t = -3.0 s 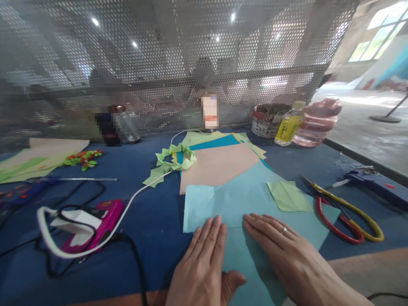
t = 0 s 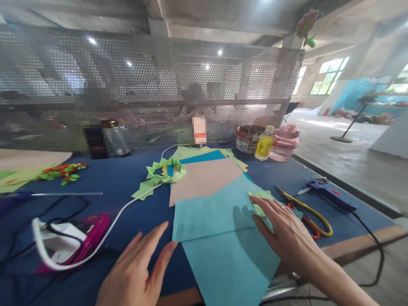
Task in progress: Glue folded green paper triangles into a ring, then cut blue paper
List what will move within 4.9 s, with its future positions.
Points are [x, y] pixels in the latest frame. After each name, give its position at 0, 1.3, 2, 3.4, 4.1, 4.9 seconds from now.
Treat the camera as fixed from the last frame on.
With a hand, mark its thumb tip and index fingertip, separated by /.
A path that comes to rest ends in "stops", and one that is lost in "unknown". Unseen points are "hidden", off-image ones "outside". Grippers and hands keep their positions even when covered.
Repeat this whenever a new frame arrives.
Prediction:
light blue folded paper sheet: [217, 216] [222, 229] [220, 233] [212, 235] [209, 230] [209, 233]
left hand: [173, 250]/[167, 224] [213, 272]/[222, 232] [170, 258]/[200, 241] [199, 267]/[191, 272] [198, 263]/[193, 276] [193, 257]/[185, 275]
right hand: [256, 215]/[249, 199] [245, 278]/[230, 237] [257, 237]/[248, 244] [236, 241]/[240, 249] [232, 242]/[239, 250] [233, 243]/[238, 248]

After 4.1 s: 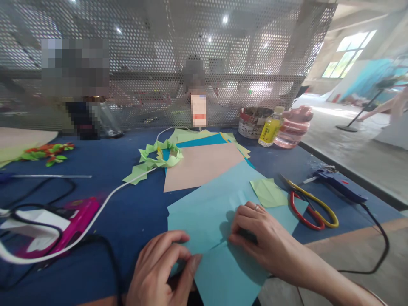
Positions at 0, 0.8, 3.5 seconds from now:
left hand: [193, 255]/[188, 267] [188, 248]/[179, 266] [216, 284]/[222, 256]

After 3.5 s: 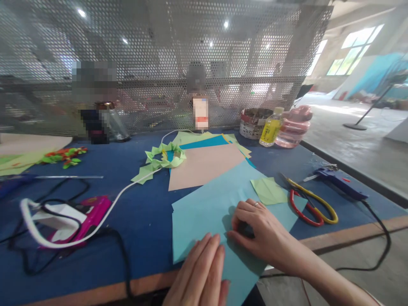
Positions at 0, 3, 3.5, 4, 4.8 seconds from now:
light blue folded paper sheet: [210, 219] [218, 222] [218, 220] [215, 218] [227, 193]
right hand: [231, 229]/[238, 234] [270, 217]/[268, 212] [275, 209]/[263, 211] [249, 236]/[250, 237] [276, 154]/[276, 162]

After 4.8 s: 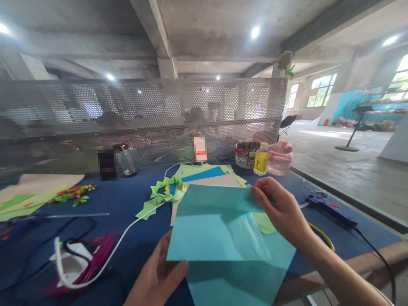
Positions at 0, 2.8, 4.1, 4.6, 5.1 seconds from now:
light blue folded paper sheet: [220, 224] [183, 189] [174, 168] [173, 173] [177, 177]
scissors with red and yellow handles: [314, 229] [295, 219] [247, 220] [229, 206] [229, 205]
left hand: [176, 248]/[181, 225] [196, 206]/[182, 190] [189, 182]/[182, 171] [188, 185]/[179, 176] [191, 188]/[185, 178]
right hand: [253, 187]/[255, 193] [302, 230]/[295, 217] [237, 212]/[230, 221] [220, 197]/[214, 206] [220, 197]/[223, 209]

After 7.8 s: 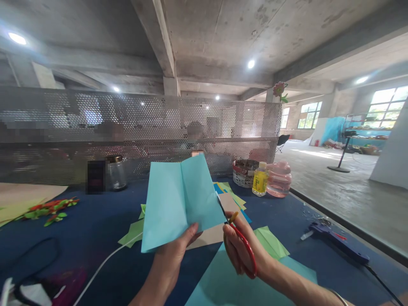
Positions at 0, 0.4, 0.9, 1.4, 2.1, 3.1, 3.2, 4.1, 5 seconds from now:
light blue folded paper sheet: [183, 201] [184, 203] [187, 205] [189, 206] [192, 207] [188, 208] [188, 208] [197, 210] [200, 207]
scissors with red and yellow handles: [237, 235] [237, 234] [238, 234] [238, 233] [241, 231] [237, 241] [239, 241] [245, 233] [241, 232]
right hand: [223, 221]/[216, 219] [224, 223]/[220, 217] [226, 221]/[221, 218] [224, 221]/[220, 222] [228, 219]/[232, 235] [234, 225]/[218, 236] [234, 228]/[225, 252] [231, 217]/[228, 231] [228, 235]/[233, 231]

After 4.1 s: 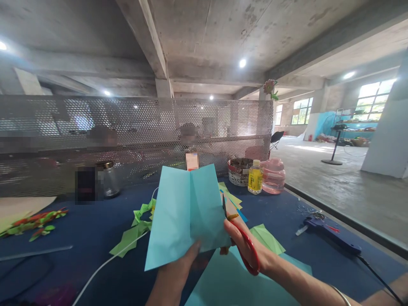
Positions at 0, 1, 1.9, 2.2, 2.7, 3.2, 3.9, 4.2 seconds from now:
light blue folded paper sheet: [189, 212] [191, 210] [180, 235] [184, 254] [182, 256] stops
scissors with red and yellow handles: [237, 233] [234, 232] [239, 228] [236, 236] [234, 240] [235, 239] [232, 235] [231, 235]
left hand: [202, 236]/[192, 220] [203, 235]/[203, 216] [163, 189]/[153, 197] [142, 234]/[136, 230] [187, 190]/[183, 199] [191, 199]/[189, 203] [191, 198]/[188, 199] [191, 198]/[188, 199]
right hand: [223, 218]/[221, 232] [220, 237]/[226, 232] [225, 229]/[228, 224] [227, 242]/[228, 235] [226, 246]/[226, 240] [220, 245]/[222, 241] [217, 236]/[229, 240] [215, 234]/[228, 239]

